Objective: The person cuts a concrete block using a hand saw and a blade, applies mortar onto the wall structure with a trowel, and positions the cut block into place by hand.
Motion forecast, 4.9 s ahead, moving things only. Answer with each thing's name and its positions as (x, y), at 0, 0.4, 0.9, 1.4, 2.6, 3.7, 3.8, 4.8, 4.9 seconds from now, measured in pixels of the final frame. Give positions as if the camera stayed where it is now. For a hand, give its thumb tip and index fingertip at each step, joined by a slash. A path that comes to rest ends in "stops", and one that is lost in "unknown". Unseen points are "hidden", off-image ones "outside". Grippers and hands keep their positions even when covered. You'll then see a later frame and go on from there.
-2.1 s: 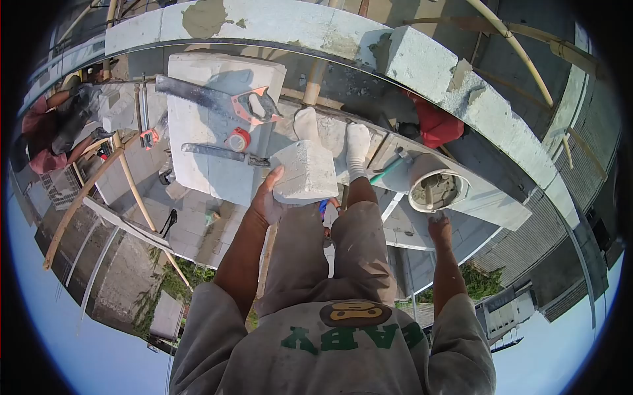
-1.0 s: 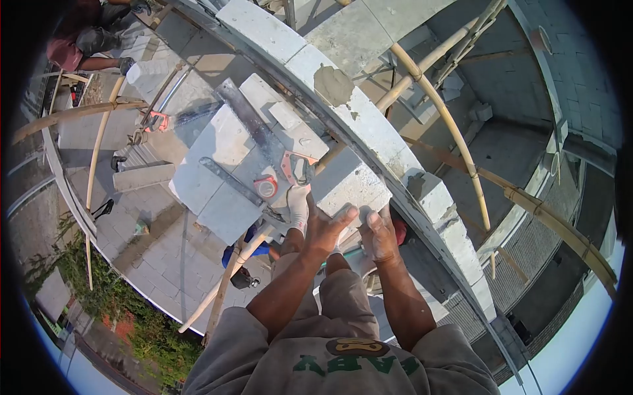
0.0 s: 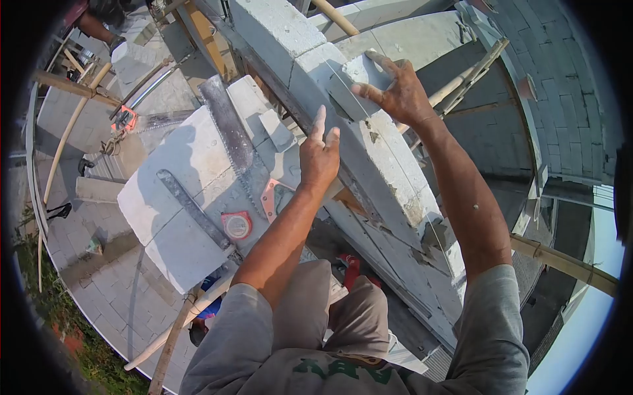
left hand: (340, 132)/(321, 109) (358, 134)/(314, 86) (362, 122)/(323, 83) (362, 122)/(322, 83) (356, 122)/(322, 84) (356, 123)/(321, 84) (357, 122)/(321, 83) (366, 130)/(317, 85) (364, 127)/(317, 84)
right hand: (353, 91)/(372, 58) (369, 74)/(379, 59) stops

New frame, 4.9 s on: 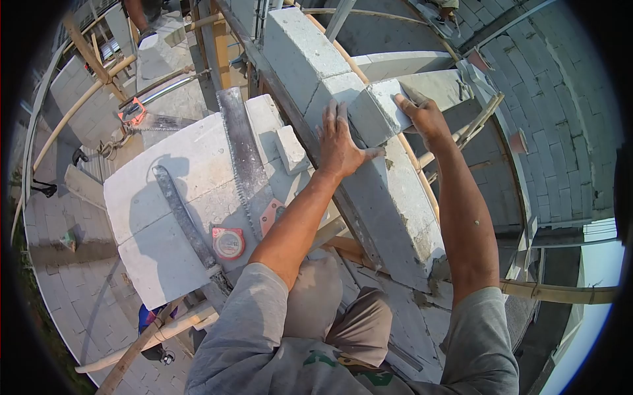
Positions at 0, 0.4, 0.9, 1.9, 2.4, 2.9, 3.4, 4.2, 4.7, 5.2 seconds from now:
cube-shaped white concrete block: (380, 112) (381, 112) (387, 111) (377, 115) (384, 112) (382, 112) (381, 112) (429, 101) (422, 107) (385, 114)
left hand: (380, 154)/(342, 104) (379, 153)/(343, 102) (384, 144)/(356, 95) (385, 146)/(358, 98) (383, 148)/(359, 101) (382, 148)/(355, 100) (382, 147)/(356, 97) (348, 122)/(312, 88) (319, 135)/(302, 122) (341, 144)/(330, 128)
right hand: (395, 97)/(396, 94) (395, 97)/(398, 91) (407, 81)/(412, 76) (410, 48)/(388, 75) (499, 105)/(461, 123) (464, 233)/(436, 246) (434, 257)/(419, 273) (458, 99)/(443, 101) (455, 107)/(434, 104) (421, 102)/(405, 111)

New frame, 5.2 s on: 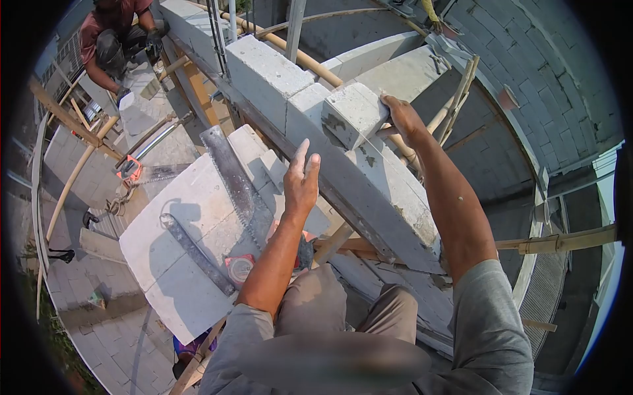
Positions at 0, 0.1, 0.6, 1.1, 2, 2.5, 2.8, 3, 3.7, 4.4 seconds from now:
cube-shaped white concrete block: (354, 115) (354, 120) (352, 118) (373, 115) (346, 123) (347, 119) stops
left hand: (315, 156)/(305, 143) (326, 156)/(314, 140) (350, 147)/(319, 123) (351, 144)/(344, 120) (318, 152)/(311, 136) (353, 160)/(308, 125) (361, 155)/(315, 116) (360, 150)/(314, 111) stops
right hand: (383, 92)/(374, 105) (380, 97)/(378, 110) (372, 93)/(376, 117) (364, 81)/(378, 103) (335, 108)/(341, 79) (352, 101)/(364, 100) stops

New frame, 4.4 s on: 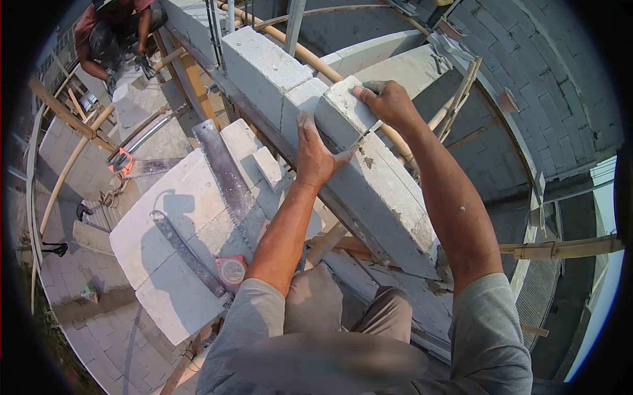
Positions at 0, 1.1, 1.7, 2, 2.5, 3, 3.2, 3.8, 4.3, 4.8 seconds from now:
right hand: (353, 94)/(363, 96) (352, 93)/(363, 96) (354, 83)/(365, 89) outside/(377, 17) (354, 40)/(344, 76) (348, 43)/(343, 77) (356, 35)/(345, 69) (359, 37)/(352, 70) (484, 249)/(443, 285) (377, 315)/(368, 332)

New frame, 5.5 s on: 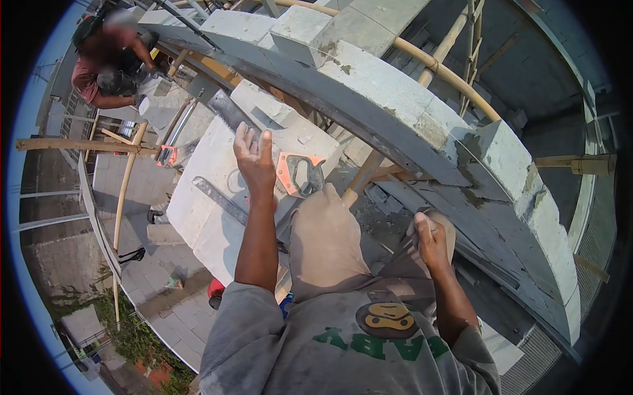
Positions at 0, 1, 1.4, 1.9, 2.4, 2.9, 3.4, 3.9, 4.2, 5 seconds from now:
orange tape measure: (258, 205) (258, 205) (265, 199) (261, 172) (193, 127) (141, 110) (114, 116) (120, 69) hidden hidden
small wedge-shaped concrete offcut: (270, 115) (270, 115) (270, 115) (270, 115) (270, 115) (270, 115) (270, 115) (270, 115) (272, 108) (123, 68)
left hand: (267, 132)/(244, 127) (248, 176)/(225, 170) (280, 207)/(252, 181) (230, 168)/(245, 146) (173, 130)/(188, 120) (132, 109)/(137, 109) (108, 116)/(115, 117) (150, 130)/(151, 141) (202, 181)/(212, 188) (95, 101)/(161, 89)
right hand: (419, 216)/(412, 237) (472, 240)/(467, 251) (440, 234)/(445, 243) (283, 189)/(290, 151) (305, 159)/(308, 138) (363, 211)/(367, 203) (386, 242)/(396, 235) (277, 130)/(296, 103) (271, 122)/(286, 103) (87, 43)/(168, 7)

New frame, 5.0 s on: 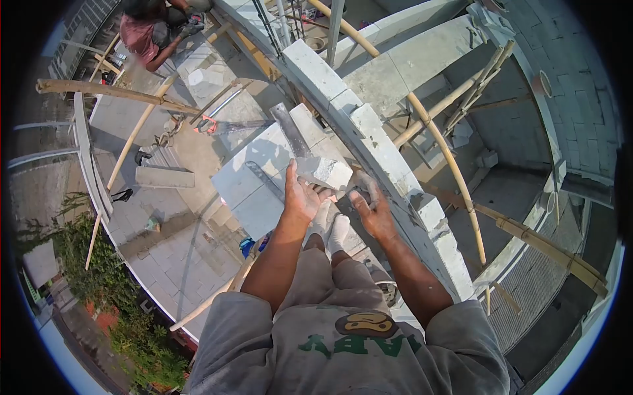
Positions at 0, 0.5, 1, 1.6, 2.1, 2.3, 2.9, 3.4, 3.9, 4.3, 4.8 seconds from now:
small wedge-shaped concrete offcut: (328, 173) (398, 249) (417, 265) (415, 277) (383, 258) (375, 251) (364, 235) (352, 214) (343, 207) (361, 179) (333, 73)
left hand: (290, 162)/(317, 164) (386, 277)/(371, 218) (378, 270)/(396, 247) (407, 304)/(392, 250) (367, 268)/(380, 239) (360, 280)/(381, 235) (347, 270)/(367, 207) (274, 191)/(289, 164) (291, 220)/(307, 202) (192, 197)/(207, 183) (257, 144)/(269, 143)
right hand: (352, 195)/(360, 175) (420, 266)/(418, 222) (450, 302)/(445, 249) (428, 286)/(426, 252) (419, 250)/(407, 240) (407, 247)/(402, 226) (362, 259)/(387, 211) (392, 234)/(373, 188) (394, 200)/(343, 190) (394, 185)/(375, 166) (335, 78)/(358, 59)

